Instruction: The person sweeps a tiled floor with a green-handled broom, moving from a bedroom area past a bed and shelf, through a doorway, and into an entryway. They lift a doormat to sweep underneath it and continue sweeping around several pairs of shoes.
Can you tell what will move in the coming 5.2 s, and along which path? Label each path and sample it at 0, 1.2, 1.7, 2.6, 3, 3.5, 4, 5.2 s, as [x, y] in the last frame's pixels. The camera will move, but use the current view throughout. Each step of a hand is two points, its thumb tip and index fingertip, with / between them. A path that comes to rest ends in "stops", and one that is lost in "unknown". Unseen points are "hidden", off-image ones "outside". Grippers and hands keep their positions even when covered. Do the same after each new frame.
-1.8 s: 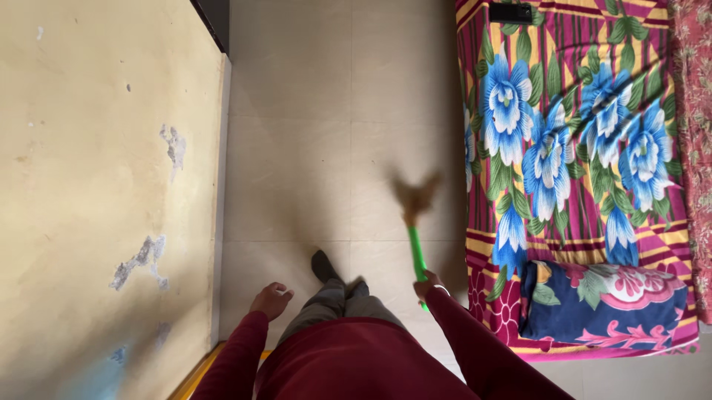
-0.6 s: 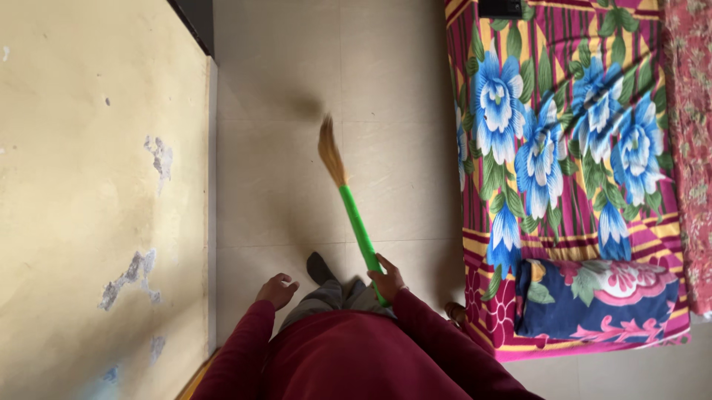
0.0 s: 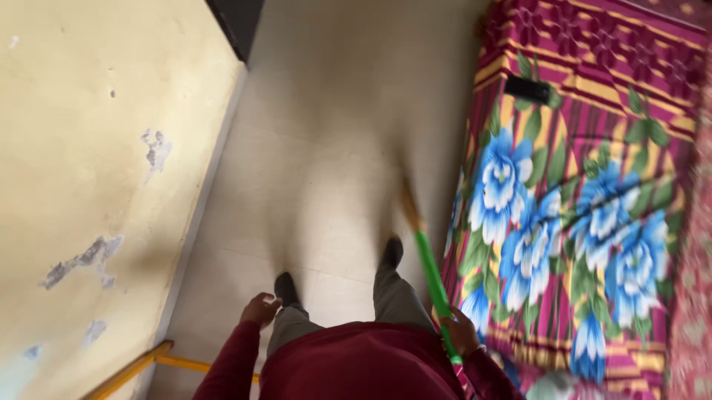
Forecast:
green-handled grass broom: [426, 253] [440, 178] [469, 151] [475, 106] [450, 41] [495, 33] outside outside
left hand: [286, 298]/[276, 296] [373, 253]/[360, 253] [360, 188]/[348, 190] [373, 141]/[360, 145] [390, 100]/[376, 107] [422, 68]/[407, 74] [430, 25]/[414, 34] outside
right hand: [440, 311]/[440, 299] [439, 216]/[443, 207] [445, 170]/[445, 175] [454, 108]/[453, 115] [483, 89]/[482, 80] [490, 55]/[491, 52] [500, 29]/[507, 26] outside

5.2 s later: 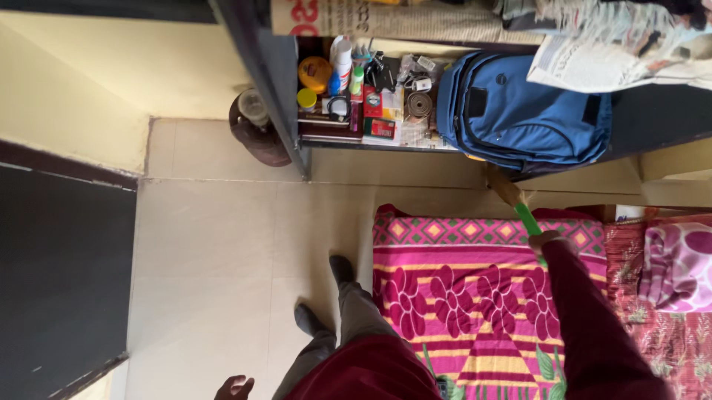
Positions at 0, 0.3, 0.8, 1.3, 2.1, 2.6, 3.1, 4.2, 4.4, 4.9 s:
green-handled grass broom: [524, 212] [536, 209] [561, 195] [428, 190] [403, 204] [374, 207] [405, 195] [377, 180] [364, 209] [356, 194]
left hand: [257, 370]/[243, 369] [256, 350]/[243, 353] [255, 347]/[243, 348] [259, 360]/[248, 362] [269, 373]/[261, 374] [275, 376]/[267, 378] [276, 378]/[269, 380] outside outside outside
right hand: [520, 240]/[531, 242] [560, 219]/[577, 226] [570, 206]/[589, 200] [498, 215]/[483, 197] [459, 225]/[444, 208] [456, 227]/[440, 210] [444, 223]/[439, 215] [396, 220]/[398, 207] [386, 234]/[389, 220] [402, 226]/[401, 220]

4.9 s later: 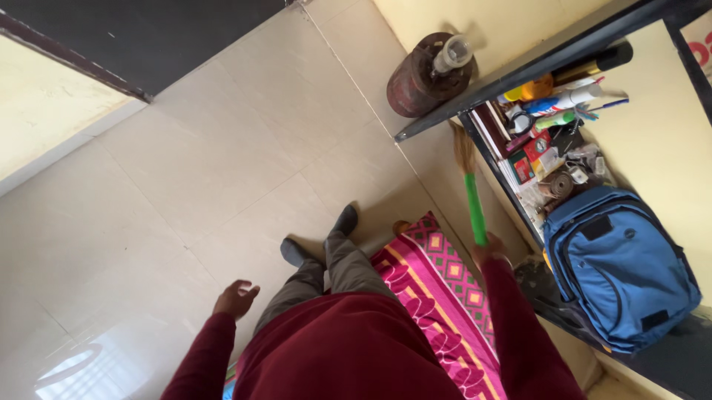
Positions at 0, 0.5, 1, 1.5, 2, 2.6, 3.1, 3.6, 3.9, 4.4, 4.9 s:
green-handled grass broom: [472, 189] [376, 209] [377, 229] [364, 179] [348, 133] [372, 52] [339, 51] [359, 96] [329, 108] [326, 172] [376, 215]
left hand: [260, 286]/[251, 282] [254, 301]/[245, 298] [246, 315]/[239, 312] [252, 297]/[245, 293] [275, 238]/[269, 235] [289, 179]/[282, 180] [290, 204]/[283, 205] [295, 218]/[288, 219] [291, 227]/[284, 227] [282, 276]/[276, 275] [262, 309]/[256, 307]
right hand: [479, 244]/[478, 239] [410, 267]/[417, 253] [385, 275]/[387, 266] [380, 236]/[382, 225] [388, 185]/[389, 174] [406, 104]/[406, 96] [380, 80]/[378, 78] [386, 143]/[387, 137] [383, 157]/[381, 145] [363, 208]/[364, 202] [388, 249]/[390, 239]

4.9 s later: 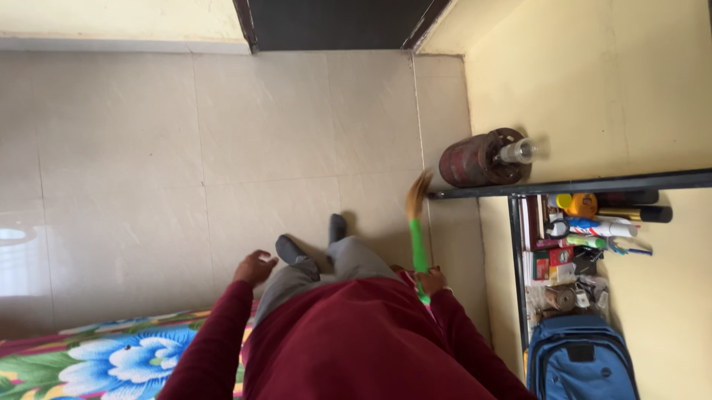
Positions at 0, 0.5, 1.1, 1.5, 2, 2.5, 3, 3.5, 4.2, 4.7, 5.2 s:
green-handled grass broom: [416, 233] [372, 194] [316, 252] [321, 204] [233, 268] [201, 197] [145, 240] [24, 234] [92, 169] [91, 141] [60, 157]
left hand: [278, 258]/[270, 255] [279, 278]/[270, 275] [282, 287]/[272, 284] [265, 305]/[257, 307] [248, 314]/[239, 315] [203, 307]/[201, 310] [171, 289]/[170, 290] [105, 302]/[108, 305] [6, 299]/[14, 304] outside outside
right hand: [412, 267]/[416, 260] [396, 259]/[396, 252] [379, 263]/[371, 248] [387, 249]/[379, 232] [303, 255]/[287, 244] [269, 231]/[263, 209] [202, 251]/[195, 229] [106, 257]/[101, 231] [140, 198]/[144, 178] [113, 207]/[135, 182] [75, 237]/[101, 211]

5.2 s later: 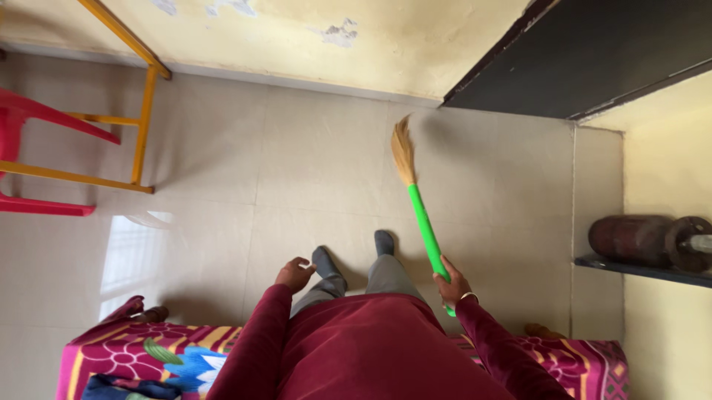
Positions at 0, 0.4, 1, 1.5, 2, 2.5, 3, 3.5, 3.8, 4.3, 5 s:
green-handled grass broom: [419, 209] [330, 188] [387, 169] [326, 150] [397, 157] [360, 190] [424, 190] [401, 236] [463, 224] [426, 216] [423, 178]
left hand: [314, 266]/[306, 263] [283, 276]/[274, 274] [269, 281]/[260, 279] [279, 264]/[271, 262] [276, 281]/[267, 279] [304, 258]/[296, 255] [304, 274]/[296, 270] [320, 264]/[311, 261] [342, 270]/[332, 265] [379, 264]/[367, 259] [364, 281]/[351, 277]
right hand: [435, 277]/[442, 256] [361, 240]/[363, 219] [380, 206]/[388, 196] [341, 199]/[347, 184] [394, 193]/[396, 186] [376, 242]/[381, 226] [421, 244]/[430, 228] [429, 285]/[431, 267] [474, 282]/[478, 266] [451, 273]/[452, 256] [439, 230]/[440, 214]

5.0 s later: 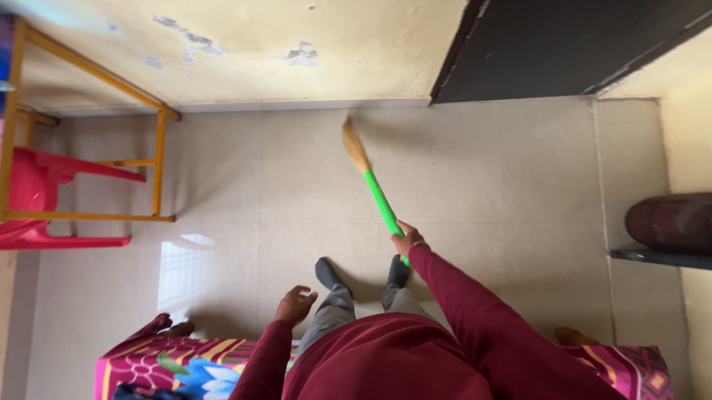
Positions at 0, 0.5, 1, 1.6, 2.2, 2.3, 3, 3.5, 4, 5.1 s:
green-handled grass broom: [374, 186] [418, 170] [372, 206] [403, 207] [462, 229] [464, 217] [504, 272] [493, 226] [536, 300] [583, 301]
left hand: [316, 293]/[308, 289] [307, 293]/[300, 290] [321, 279]/[313, 274] [323, 289]/[315, 286] [353, 274]/[345, 271] [355, 275]/[348, 271] [369, 277]/[361, 273] [370, 282]/[361, 279] [368, 282]/[359, 279] [379, 283]/[370, 277]
right hand: [393, 237]/[398, 221] [413, 204]/[417, 194] [397, 256]/[402, 239] [430, 271]/[434, 251] [480, 279]/[485, 260] [483, 274]/[491, 255] [552, 323]/[555, 318] [527, 303]/[537, 302] [601, 377]/[602, 364] [559, 337]/[559, 335]

